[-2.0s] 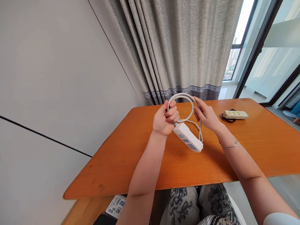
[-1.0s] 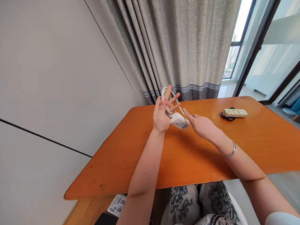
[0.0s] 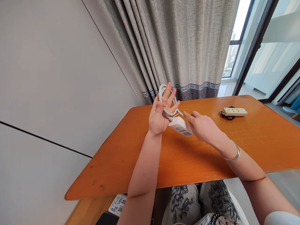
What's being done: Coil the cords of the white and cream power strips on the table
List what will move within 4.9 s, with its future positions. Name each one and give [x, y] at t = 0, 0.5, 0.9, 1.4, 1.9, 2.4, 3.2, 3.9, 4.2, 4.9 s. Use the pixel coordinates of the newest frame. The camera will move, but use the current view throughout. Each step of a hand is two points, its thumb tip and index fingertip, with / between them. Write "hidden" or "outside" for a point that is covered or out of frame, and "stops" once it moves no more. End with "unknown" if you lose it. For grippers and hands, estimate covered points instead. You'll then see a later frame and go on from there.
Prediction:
white power strip with blue sockets and light cord: [181, 127] [176, 125] [191, 147] [192, 151] [188, 146] [190, 145] [190, 143] [187, 130] [176, 124] [168, 120]
left hand: [161, 98]/[168, 100] [177, 103]/[179, 98] [195, 113]/[200, 113] [190, 106]/[194, 122] [185, 101]/[189, 117] [177, 98]/[180, 113] [178, 100]/[178, 114] [147, 93]/[155, 106] [126, 90]/[139, 103] [153, 94]/[158, 104]
right hand: [188, 123]/[183, 113] [187, 122]/[186, 122] [190, 115]/[188, 110] [195, 108]/[188, 107] [197, 104]/[191, 107] [198, 98]/[192, 104] [198, 97]/[191, 100] [184, 110]/[179, 114] [185, 117]/[179, 109] [187, 118]/[179, 116]

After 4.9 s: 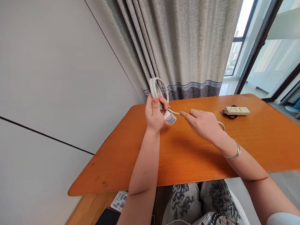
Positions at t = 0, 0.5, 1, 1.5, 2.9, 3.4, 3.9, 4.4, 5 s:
white power strip with blue sockets and light cord: [170, 118] [186, 142] [183, 142] [189, 132] [171, 116] [184, 136] [188, 139] [188, 129] [188, 125]
left hand: [154, 92]/[159, 102] [189, 104]/[188, 120] [181, 104]/[184, 116] [155, 95]/[162, 104] [151, 96]/[160, 103] [190, 104]/[191, 118] [182, 100]/[182, 117] [147, 93]/[164, 106] [166, 106]/[175, 115]
right hand: [189, 117]/[181, 114] [190, 113]/[189, 101] [196, 102]/[192, 111] [189, 109]/[184, 106] [181, 145]/[172, 137] [197, 108]/[190, 103] [202, 99]/[194, 102] [187, 117]/[189, 118] [188, 104]/[190, 118]

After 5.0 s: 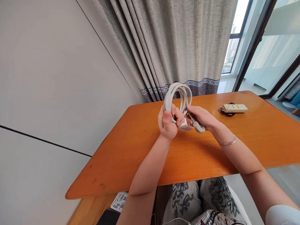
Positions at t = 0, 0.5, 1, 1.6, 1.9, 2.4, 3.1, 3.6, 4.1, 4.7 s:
white power strip with blue sockets and light cord: [185, 124] [181, 118] [186, 116] [184, 122] [186, 129] [178, 117] [191, 103] [190, 108] [191, 101] [209, 117]
left hand: [160, 106]/[171, 115] [167, 109]/[175, 114] [176, 121]/[182, 122] [158, 105]/[171, 116] [141, 95]/[159, 108] [127, 94]/[145, 102] [171, 93]/[175, 108] [178, 100]/[176, 112] [170, 97]/[183, 102] [202, 115]/[200, 115]
right hand: [184, 103]/[187, 117] [187, 100]/[185, 113] [183, 104]/[188, 117] [182, 107]/[184, 112] [179, 111]/[179, 111] [186, 124]/[183, 117] [195, 96]/[190, 86] [192, 99]/[187, 103] [195, 95]/[196, 95] [212, 116]/[210, 115]

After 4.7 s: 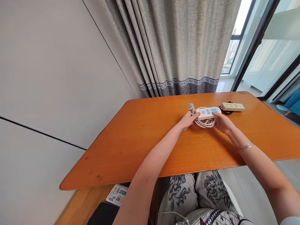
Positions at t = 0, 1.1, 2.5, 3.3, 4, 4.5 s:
white power strip with blue sockets and light cord: [208, 113] [250, 126] [250, 128] stops
left hand: [201, 112]/[198, 112] [195, 130]/[195, 129] [191, 133]/[194, 130] [191, 134]/[193, 132] [191, 135]/[193, 133] [193, 135]/[195, 133]
right hand: [211, 113]/[209, 112] [253, 125]/[258, 124] [182, 130]/[179, 126] [183, 133]/[181, 128] [183, 133]/[181, 128] [188, 136]/[186, 124]

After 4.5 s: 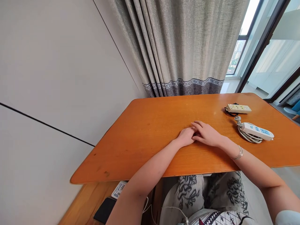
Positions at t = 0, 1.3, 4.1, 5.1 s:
white power strip with blue sockets and light cord: [257, 131] [213, 117] [263, 121] [263, 121]
cream power strip with black cord: [239, 109] [239, 109] hidden [244, 93]
left hand: [197, 135]/[199, 133] [212, 150]/[212, 129] [164, 112]/[165, 112] [159, 102]/[156, 92]
right hand: [193, 136]/[191, 125] [214, 128]/[210, 116] unknown

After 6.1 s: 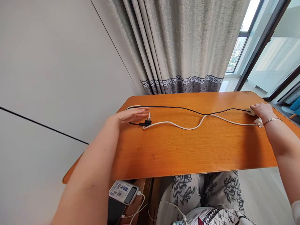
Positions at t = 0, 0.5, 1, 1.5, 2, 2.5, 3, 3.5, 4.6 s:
white power strip with blue sockets and light cord: [260, 122] [260, 122] [260, 122] [262, 120] [225, 130] [202, 133] [197, 132] [199, 132] [187, 114]
cream power strip with black cord: [253, 111] [260, 111] [258, 111] [257, 113] [213, 120] [200, 123] [195, 123] [196, 122] [183, 107]
left hand: [147, 106]/[150, 109] [161, 115]/[156, 121] [181, 130]/[185, 113] [171, 113]/[170, 108] [193, 114]/[201, 102] [189, 110]/[182, 115] [186, 117]/[181, 118] [183, 128]/[182, 128] [173, 81]/[173, 88]
right hand: [255, 111]/[252, 112] [236, 104]/[231, 102] [199, 128]/[194, 113] [207, 85]/[207, 94] [205, 10]/[201, 33] [227, 40]/[224, 55] [218, 62]/[227, 69] [244, 37]/[244, 51] [214, 99]/[212, 102]

